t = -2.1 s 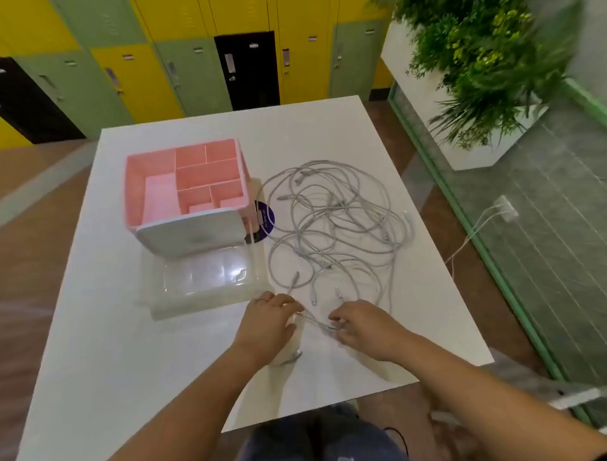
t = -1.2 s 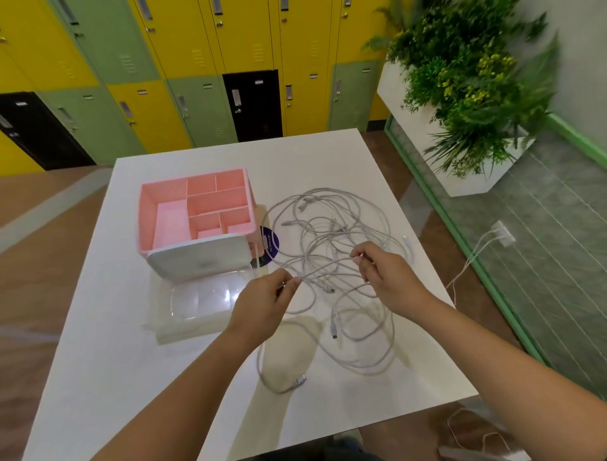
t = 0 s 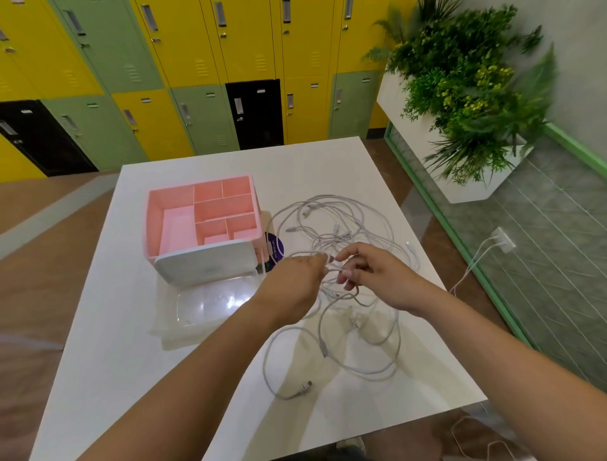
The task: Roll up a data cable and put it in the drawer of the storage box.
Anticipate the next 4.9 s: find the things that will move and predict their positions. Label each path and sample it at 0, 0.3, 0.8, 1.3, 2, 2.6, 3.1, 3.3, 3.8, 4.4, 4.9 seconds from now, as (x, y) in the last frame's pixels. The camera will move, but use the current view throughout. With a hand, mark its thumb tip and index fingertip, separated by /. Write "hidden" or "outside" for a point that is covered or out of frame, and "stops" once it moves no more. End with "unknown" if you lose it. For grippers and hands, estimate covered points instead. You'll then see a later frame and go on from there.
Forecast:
light gray data cable: (334, 271) (336, 270) (329, 259) (330, 235) (327, 232) (345, 237) (327, 224) (320, 205) (334, 243) stops
left hand: (326, 265)/(322, 272) (320, 248)/(325, 265) (293, 241)/(302, 257) (330, 260)/(318, 276) (320, 237)/(306, 255) (349, 249)/(339, 246) (339, 223)/(335, 241) (337, 209)/(332, 229) (307, 249)/(311, 229) (339, 274)/(322, 250) (299, 250)/(305, 264)
right hand: (344, 270)/(337, 262) (341, 312)/(330, 301) (355, 215)/(346, 215) (346, 192)/(335, 191) (342, 261)/(337, 268) (349, 200)/(345, 203) (360, 260)/(351, 259) (358, 250)/(351, 253) (378, 223)/(366, 202) (351, 226)/(340, 231) (354, 221)/(344, 229)

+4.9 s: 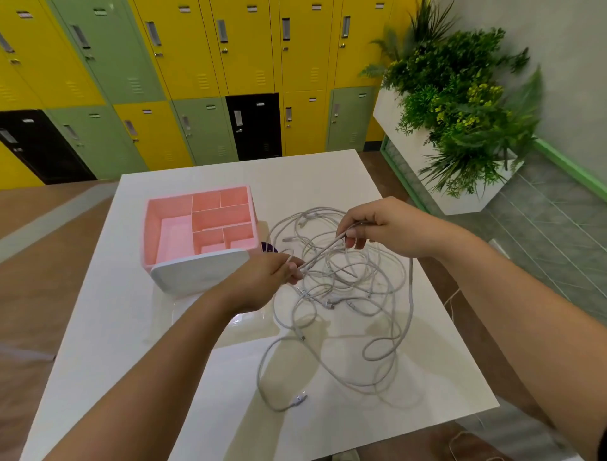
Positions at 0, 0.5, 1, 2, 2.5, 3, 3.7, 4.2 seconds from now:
light gray data cable: (327, 250) (319, 256) (325, 254) (333, 240) (313, 252) (326, 270) (334, 244) (331, 241)
left hand: (294, 259)/(301, 273) (308, 244)/(324, 276) (321, 251)/(325, 278) (314, 237)/(331, 252) (308, 221)/(323, 211) (322, 252)/(334, 241) (330, 254)/(341, 250) (324, 238)/(339, 258)
right hand: (348, 232)/(338, 238) (323, 252)/(317, 253) (322, 250)/(328, 265) (343, 237)/(341, 234) (319, 278)/(316, 290) (333, 275)/(327, 277) (350, 222)/(355, 226) (349, 241)/(349, 250)

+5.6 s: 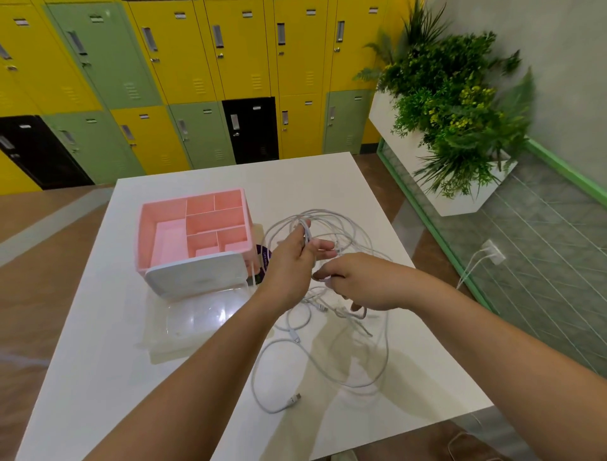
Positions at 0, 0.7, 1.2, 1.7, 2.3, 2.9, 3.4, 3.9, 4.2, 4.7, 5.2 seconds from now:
light gray data cable: (308, 245) (323, 261) (319, 246) (324, 253) (324, 245) (310, 243) (308, 251) (302, 256) (311, 258) (323, 256) (322, 255)
left hand: (310, 237)/(315, 218) (326, 274)/(319, 282) (321, 243)/(335, 248) (323, 251)/(331, 269) (318, 238)/(316, 266) (308, 233)/(326, 230) (302, 226)/(313, 219) (302, 242)/(315, 243) (310, 252)/(320, 244) (328, 255)/(328, 270) (325, 255)/(329, 276)
right hand: (324, 274)/(308, 276) (350, 238)/(344, 241) (331, 243)/(320, 235) (330, 255)/(327, 256) (341, 238)/(339, 239) (320, 255)/(334, 271) (327, 277)/(315, 281) (319, 269)/(325, 275) (336, 238)/(335, 244) (338, 237)/(334, 239) (354, 236)/(338, 239)

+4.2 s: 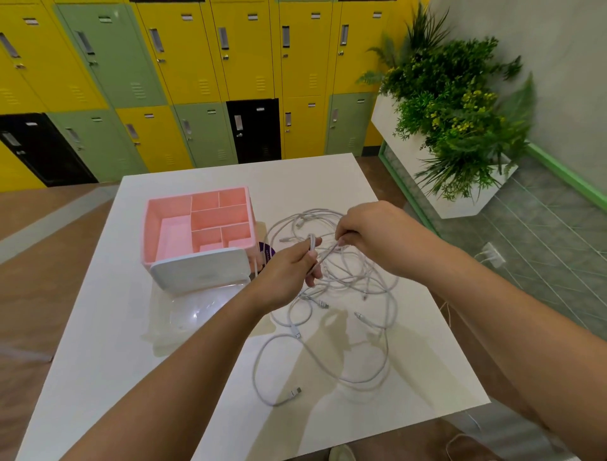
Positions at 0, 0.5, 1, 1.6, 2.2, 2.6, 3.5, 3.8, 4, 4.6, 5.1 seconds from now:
light gray data cable: (314, 253) (326, 251) (325, 250) (327, 242) (322, 252) (323, 257) (325, 254) (324, 254) (321, 255) (319, 254) (319, 245)
left hand: (313, 247)/(323, 240) (331, 250)/(331, 265) (328, 250)/(332, 270) (328, 234)/(341, 249) (317, 225)/(326, 253) (320, 226)/(323, 258) (316, 223)/(321, 254) (316, 224)/(321, 255) (314, 222)/(313, 252) (308, 220)/(316, 242) (308, 209)/(321, 234)
right hand: (339, 234)/(338, 240) (341, 233)/(337, 234) (356, 232)/(341, 235) (338, 221)/(337, 221) (337, 244)/(326, 233) (324, 251)/(322, 249) (325, 241)/(328, 215) (323, 252)/(311, 213) (319, 252)/(311, 212) (316, 259)/(319, 211) (320, 249)/(323, 249)

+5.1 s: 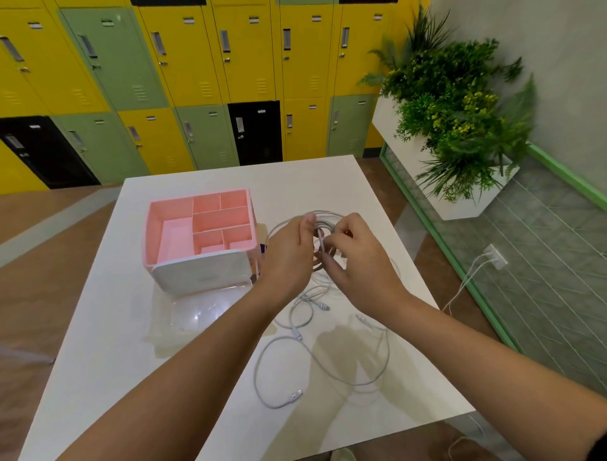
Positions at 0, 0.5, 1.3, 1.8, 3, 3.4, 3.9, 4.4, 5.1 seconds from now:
light gray data cable: (320, 247) (313, 258) (312, 267) (310, 258) (328, 266) (322, 259) (316, 258) (318, 261) (320, 266)
left hand: (309, 212)/(321, 236) (310, 226)/(310, 252) (325, 237)/(300, 265) (314, 223)/(311, 254) (323, 236)/(322, 248) (317, 230)/(316, 244) (310, 235)/(309, 247) (318, 242)/(314, 249) (321, 235)/(319, 254)
right hand: (321, 251)/(324, 251) (320, 250)/(326, 262) (336, 233)/(334, 233) (312, 253)/(321, 250) (329, 250)/(334, 244) (322, 268)/(332, 262) (332, 252)/(329, 256) (336, 248)/(334, 251) (336, 240)/(337, 242)

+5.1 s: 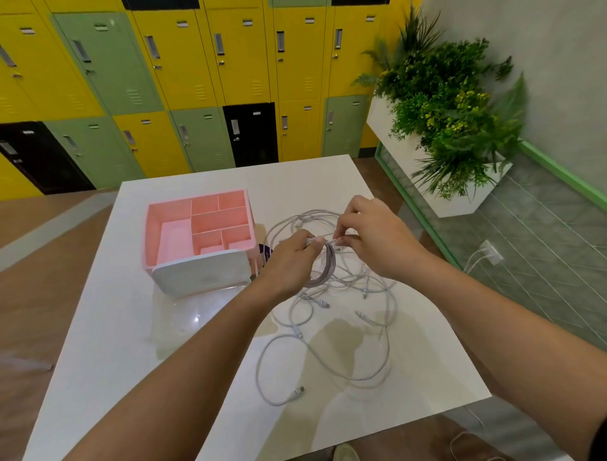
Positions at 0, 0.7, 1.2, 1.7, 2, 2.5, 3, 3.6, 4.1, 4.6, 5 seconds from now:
light gray data cable: (320, 262) (323, 260) (324, 262) (323, 264) (325, 265) (328, 265) (311, 262) (309, 263) (313, 261) (222, 286) (190, 306)
left hand: (320, 232)/(319, 251) (316, 227)/(323, 240) (326, 245)/(319, 242) (311, 238)/(315, 238) (306, 228)/(312, 247) (321, 239)/(316, 242) (302, 235)/(299, 239) (305, 241)/(298, 248) (302, 243)/(298, 259) (207, 277)/(204, 272) (173, 309)/(173, 292)
right hand: (335, 237)/(336, 239) (329, 253)/(326, 244) (329, 251)/(329, 244) (323, 255)/(321, 247) (319, 256)/(317, 248) (332, 260)/(329, 247) (318, 252)/(314, 247) (312, 256)/(301, 252) (314, 248)/(314, 249) (235, 275)/(237, 270) (203, 296)/(202, 295)

